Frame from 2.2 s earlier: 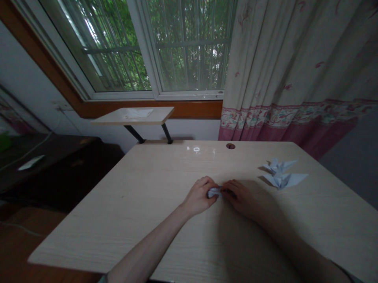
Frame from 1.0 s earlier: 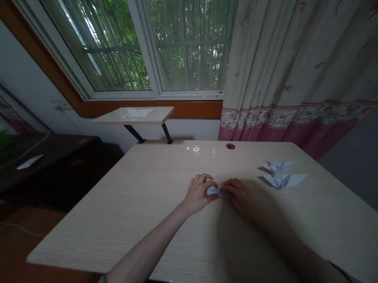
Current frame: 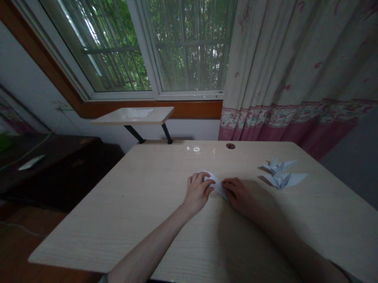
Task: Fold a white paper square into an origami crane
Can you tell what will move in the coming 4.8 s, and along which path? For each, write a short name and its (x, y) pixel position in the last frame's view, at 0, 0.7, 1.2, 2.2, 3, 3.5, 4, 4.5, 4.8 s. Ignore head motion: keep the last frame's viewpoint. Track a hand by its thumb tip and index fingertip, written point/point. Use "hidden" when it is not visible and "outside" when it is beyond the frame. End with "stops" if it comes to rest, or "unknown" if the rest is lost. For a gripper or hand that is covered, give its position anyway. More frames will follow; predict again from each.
white origami paper crane: (216, 186) (219, 192) (219, 193) (220, 195) (219, 196) (219, 197) (219, 197) (220, 196) (222, 193)
left hand: (213, 188)/(216, 183) (214, 189)/(217, 186) (211, 192)/(216, 185) (214, 191)/(216, 183) (211, 189)/(214, 176) (213, 189)/(218, 180) stops
right hand: (228, 190)/(219, 187) (227, 192)/(220, 192) (228, 193)/(219, 189) (229, 190)/(224, 186) (227, 188)/(219, 180) (224, 191)/(217, 181) (226, 188)/(223, 180) (226, 187)/(225, 190) (228, 185)/(226, 187)

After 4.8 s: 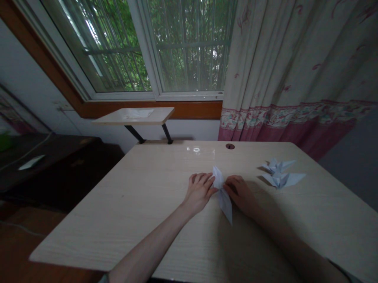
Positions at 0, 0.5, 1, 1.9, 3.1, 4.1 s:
white origami paper crane: (222, 193) (226, 177) (218, 173) (218, 202) (218, 202) (217, 185)
left hand: (217, 189)/(217, 178) (214, 184)/(217, 173) (208, 181)/(211, 173) (213, 185)/(216, 178) (210, 201)/(214, 193) (213, 191)/(214, 180)
right hand: (227, 185)/(226, 187) (234, 184)/(230, 180) (231, 187)/(224, 181) (225, 193)/(218, 193) (230, 202)/(219, 194) (226, 194)/(220, 183)

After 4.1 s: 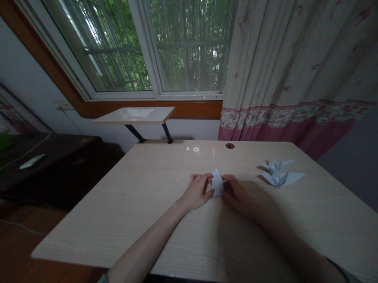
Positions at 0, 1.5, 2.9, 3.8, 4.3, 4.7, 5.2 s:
left hand: (212, 190)/(214, 179) (217, 196)/(215, 178) (217, 186)/(215, 179) (218, 189)/(218, 191) (217, 186)/(216, 189) (217, 185)/(217, 189) (215, 184)/(214, 180)
right hand: (226, 193)/(220, 182) (224, 189)/(217, 180) (229, 185)/(226, 187) (229, 188)/(222, 188) (225, 191)/(220, 191) (224, 193)/(221, 192) (228, 188)/(223, 188)

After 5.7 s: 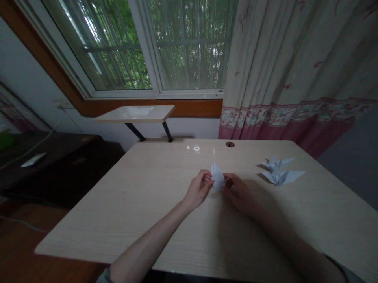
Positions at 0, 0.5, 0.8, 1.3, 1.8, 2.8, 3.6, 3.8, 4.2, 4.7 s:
white origami paper crane: (217, 178) (217, 182) (217, 181) (216, 182) (218, 184) (220, 187) (217, 177) stops
left hand: (213, 181)/(211, 177) (213, 182)/(217, 180) (214, 182)/(217, 179) (213, 182)/(217, 184) (216, 184)/(218, 185) (210, 189)/(209, 190) (205, 172)/(206, 174) (204, 171)/(202, 173) unknown
right hand: (226, 187)/(222, 179) (226, 193)/(217, 179) (225, 192)/(215, 179) (224, 190)/(215, 180) (225, 188)/(219, 187) (228, 190)/(224, 188) (230, 177)/(229, 178) (233, 175)/(232, 177) (237, 174)/(236, 176) (237, 174)/(236, 174)

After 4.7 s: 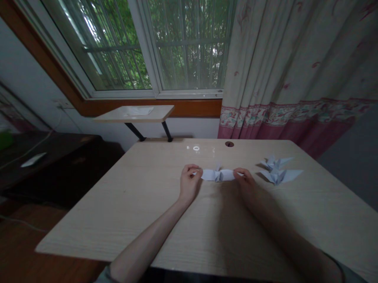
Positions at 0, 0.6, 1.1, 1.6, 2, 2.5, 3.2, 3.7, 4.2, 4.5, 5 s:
white origami paper crane: (218, 175) (221, 177) (223, 181) (221, 184) (221, 185) (221, 185) (220, 185) (221, 186) (221, 188) (225, 184) (248, 187)
left hand: (202, 171)/(202, 175) (206, 176)/(209, 181) (209, 175)/(211, 180) (214, 184)/(215, 168) (213, 184)/(220, 177) (212, 184)/(216, 183) (216, 182)/(214, 178) (216, 182)/(216, 185) (217, 185)/(219, 182) (219, 194)/(225, 192) (237, 201)/(241, 198)
right hand: (236, 173)/(235, 173) (227, 181)/(229, 173) (230, 179)/(229, 177) (228, 181)/(228, 182) (228, 181)/(227, 182) (228, 181)/(228, 182) (228, 182)/(227, 183) (228, 183)/(227, 184) (228, 188)/(226, 189) (232, 185)/(230, 186) (258, 194)/(257, 193)

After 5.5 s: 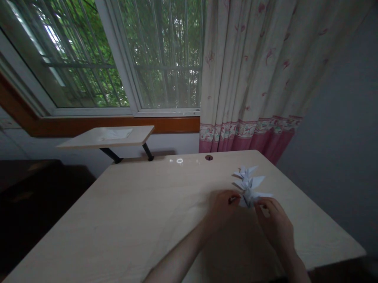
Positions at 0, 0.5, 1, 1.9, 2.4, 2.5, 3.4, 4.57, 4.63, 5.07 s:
white origami paper crane: (249, 198) (248, 195) (248, 196) (252, 197) (252, 197) (252, 197) (242, 187) outside outside (217, 282)
left hand: (238, 200)/(242, 198) (239, 197)/(235, 185) (225, 189)/(221, 181) (197, 239)/(196, 216) unknown
right hand: (256, 204)/(256, 205) (254, 200)/(255, 199) (255, 200)/(257, 193) (213, 237)/(209, 214) (212, 236)/(209, 215) (217, 234)/(213, 216) (236, 187)/(250, 182) (229, 266)/(225, 226) (232, 265)/(223, 232) outside/(210, 252)

